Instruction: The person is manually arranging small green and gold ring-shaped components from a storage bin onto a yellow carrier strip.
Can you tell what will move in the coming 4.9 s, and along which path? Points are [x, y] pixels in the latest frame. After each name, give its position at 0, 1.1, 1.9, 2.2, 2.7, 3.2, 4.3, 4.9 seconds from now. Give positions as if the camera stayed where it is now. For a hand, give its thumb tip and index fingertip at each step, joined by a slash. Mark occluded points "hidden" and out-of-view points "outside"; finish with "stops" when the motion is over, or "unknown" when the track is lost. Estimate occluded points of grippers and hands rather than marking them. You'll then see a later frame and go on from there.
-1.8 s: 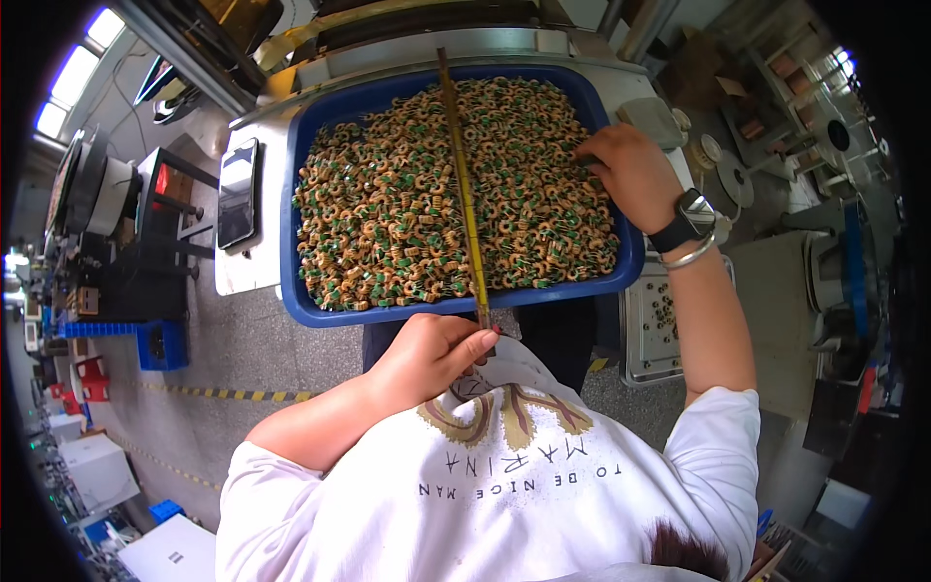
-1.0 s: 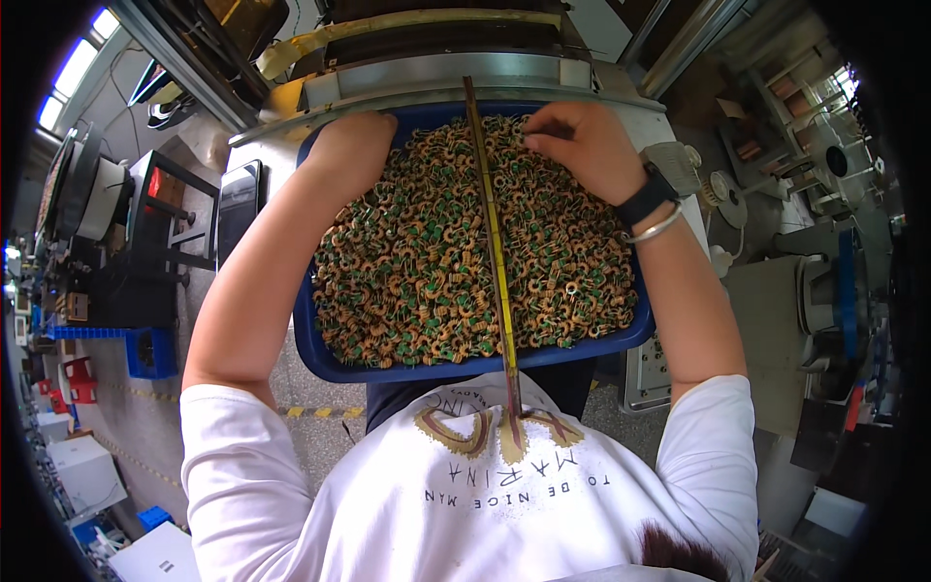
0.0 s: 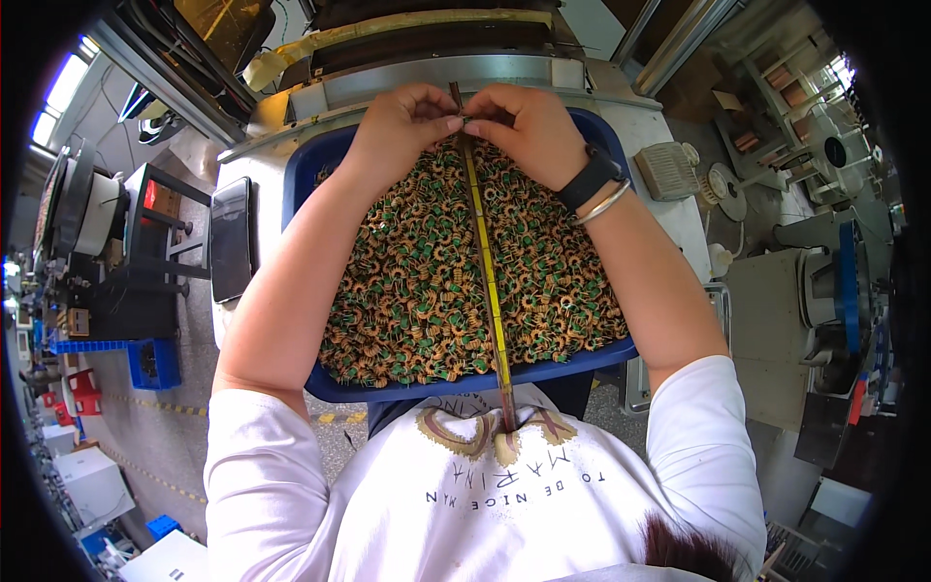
left hand: [454, 123]/[456, 104] [422, 151]/[415, 137] [428, 156]/[450, 145] [431, 159]/[447, 146] [449, 145]/[457, 120] [452, 155]/[468, 128] [392, 157]/[400, 142] [418, 187]/[447, 172]
right hand: [472, 131]/[472, 110] [579, 171]/[585, 162] [491, 150]/[492, 137] [479, 153]/[480, 140] [476, 153]/[476, 133] [480, 162]/[477, 147] [562, 171]/[556, 151] [485, 183]/[484, 165]

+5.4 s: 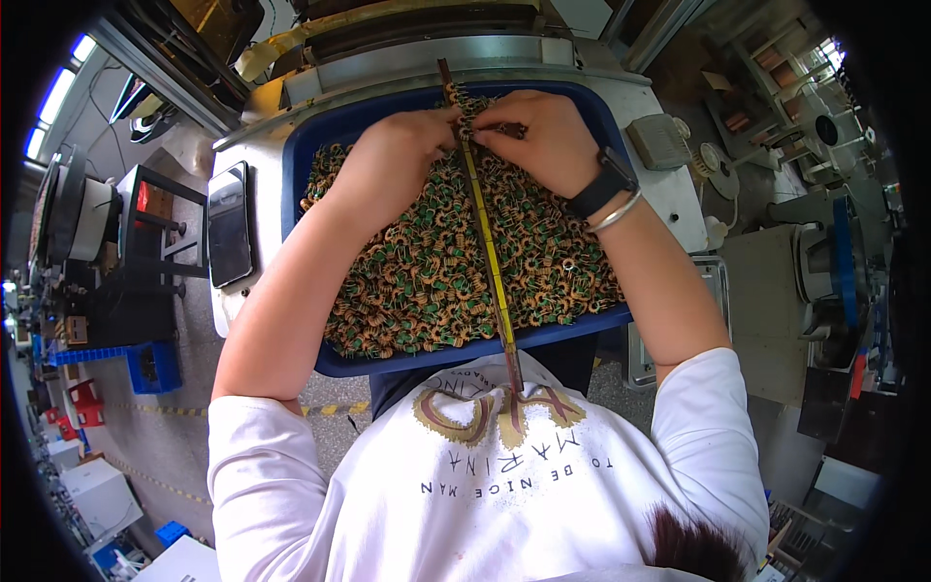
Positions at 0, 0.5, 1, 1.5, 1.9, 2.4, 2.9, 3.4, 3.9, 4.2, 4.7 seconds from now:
left hand: [430, 151]/[447, 132] [437, 145]/[445, 131] [426, 165]/[447, 152] [452, 152]/[457, 124] [455, 168]/[470, 134] [364, 161]/[372, 139] [384, 145]/[402, 121] [436, 185]/[458, 172] [444, 186]/[458, 170] [452, 168]/[458, 150] [458, 189]/[480, 148]
right hand: [480, 136]/[482, 119] [488, 144]/[478, 128] [485, 164]/[481, 146] [472, 162]/[474, 142] [484, 170]/[482, 154] [588, 136]/[585, 123] [574, 138]/[576, 127] [494, 187]/[492, 172] [487, 182]/[487, 168] [496, 175]/[496, 155] [497, 206]/[498, 193]

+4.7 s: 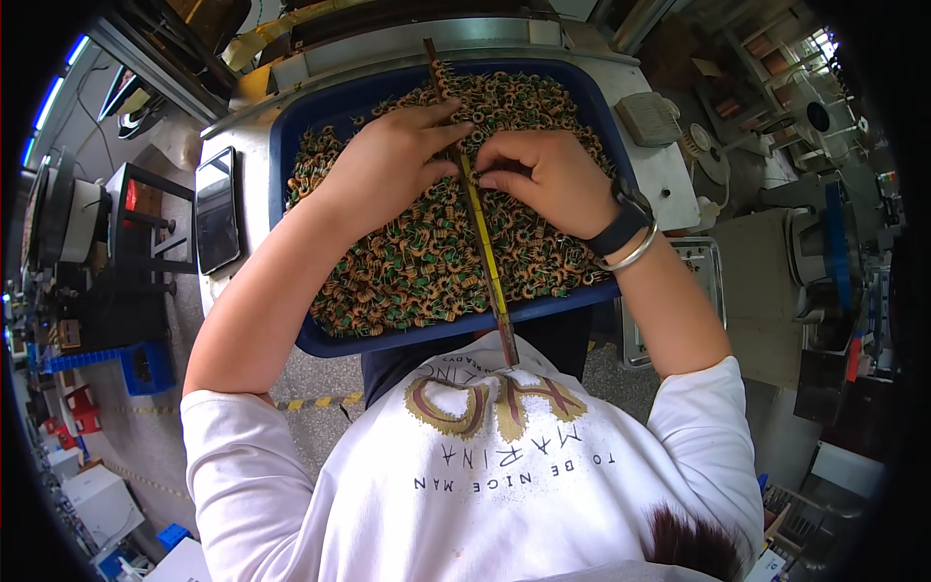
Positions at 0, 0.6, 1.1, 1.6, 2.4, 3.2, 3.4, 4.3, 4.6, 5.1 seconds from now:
left hand: [446, 165]/[467, 124] [349, 150]/[360, 129] [387, 143]/[396, 117] [431, 173]/[453, 148] [432, 187]/[451, 168] [453, 186]/[478, 129] [455, 191]/[472, 147] [353, 138]/[352, 122] [427, 171]/[442, 143] [457, 190]/[469, 153]
right hand: [485, 180]/[486, 168] [577, 127]/[575, 113] [524, 146]/[524, 133] [486, 195]/[485, 180] [487, 195]/[486, 179] [493, 202]/[495, 185] [489, 202]/[491, 189] [576, 144]/[572, 135] [539, 171]/[536, 154] [503, 215]/[506, 195]

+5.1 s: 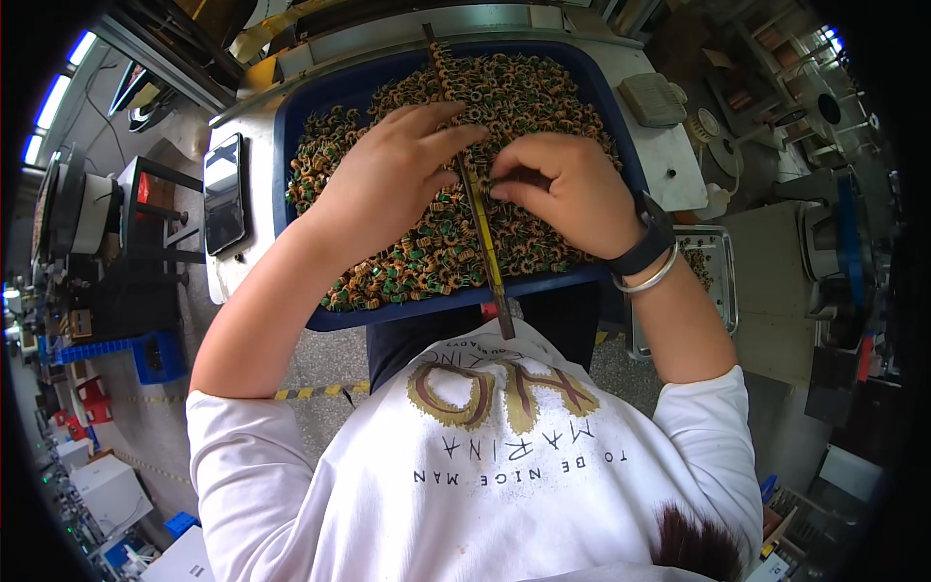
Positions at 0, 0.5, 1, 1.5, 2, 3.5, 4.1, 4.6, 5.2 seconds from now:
left hand: [454, 166]/[464, 129] [454, 176]/[474, 141] [450, 158]/[465, 113] [445, 159]/[456, 110] [351, 126]/[361, 110] [442, 212]/[459, 196] [472, 228]/[478, 187] [464, 223]/[482, 176] [343, 148]/[356, 125]
right hand: [499, 190]/[503, 170] [494, 197]/[493, 180] [485, 146]/[481, 130] [484, 147]/[479, 134] [531, 184]/[525, 162] [497, 219]/[500, 205] [500, 228]/[517, 211] [502, 239]/[504, 219] [588, 135]/[582, 119]

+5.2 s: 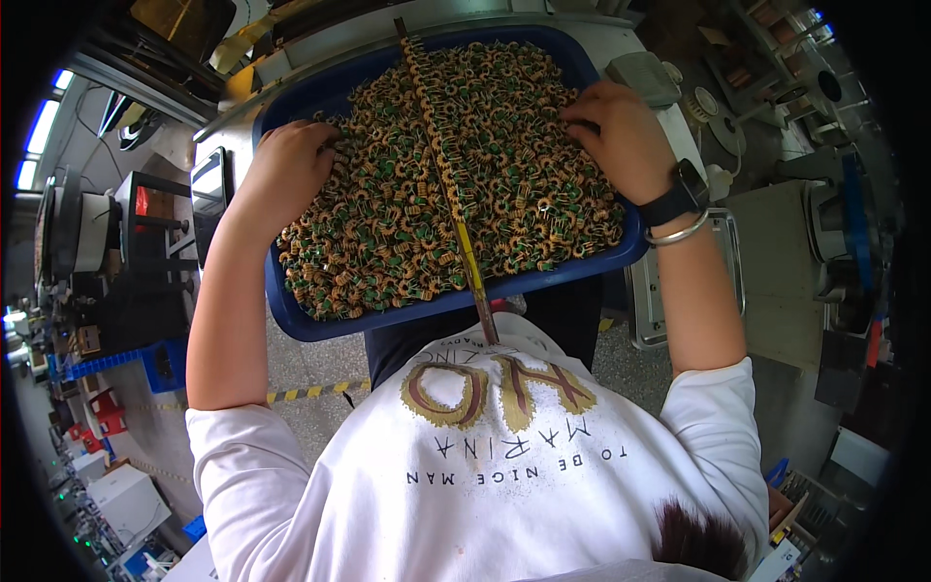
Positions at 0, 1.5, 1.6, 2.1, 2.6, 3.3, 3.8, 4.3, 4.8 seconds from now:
left hand: [324, 153]/[335, 128] [399, 164]/[424, 143] [404, 164]/[422, 147] [464, 256]/[460, 221] [452, 251]/[473, 191] [440, 229]/[455, 164] [445, 231]/[454, 169] [445, 230]/[455, 168] [444, 233]/[463, 180]
right hand: [575, 122]/[568, 105] [488, 246]/[486, 230] [486, 233]/[482, 215] [486, 265]/[501, 244] [499, 268]/[500, 251] [478, 192]/[474, 175] [476, 191]/[470, 180] [475, 194]/[472, 183] [485, 207]/[486, 198]

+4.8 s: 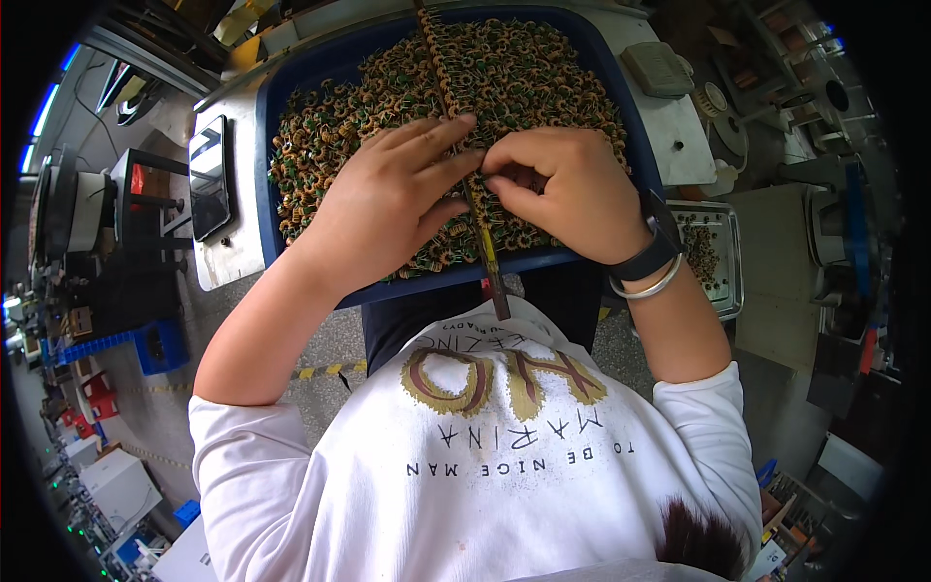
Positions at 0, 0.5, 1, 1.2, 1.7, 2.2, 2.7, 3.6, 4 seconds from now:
green and gold ring component: hidden hidden hidden hidden hidden hidden [502, 238] [479, 225] [495, 260]
left hand: [454, 205]/[476, 151] [452, 201]/[475, 147] [456, 219]/[483, 173] [457, 224]/[487, 173] [457, 229]/[482, 179] [358, 135]/[366, 114] [399, 177]/[408, 159] [476, 247]/[474, 229] [469, 265]/[495, 221]
right hand: [498, 179]/[500, 170] [497, 187]/[500, 173] [498, 201]/[500, 189] [519, 213]/[521, 198] [506, 219]/[513, 198] [567, 136]/[565, 119] [521, 242]/[519, 225] [494, 249]/[491, 217] [522, 269]/[515, 252]

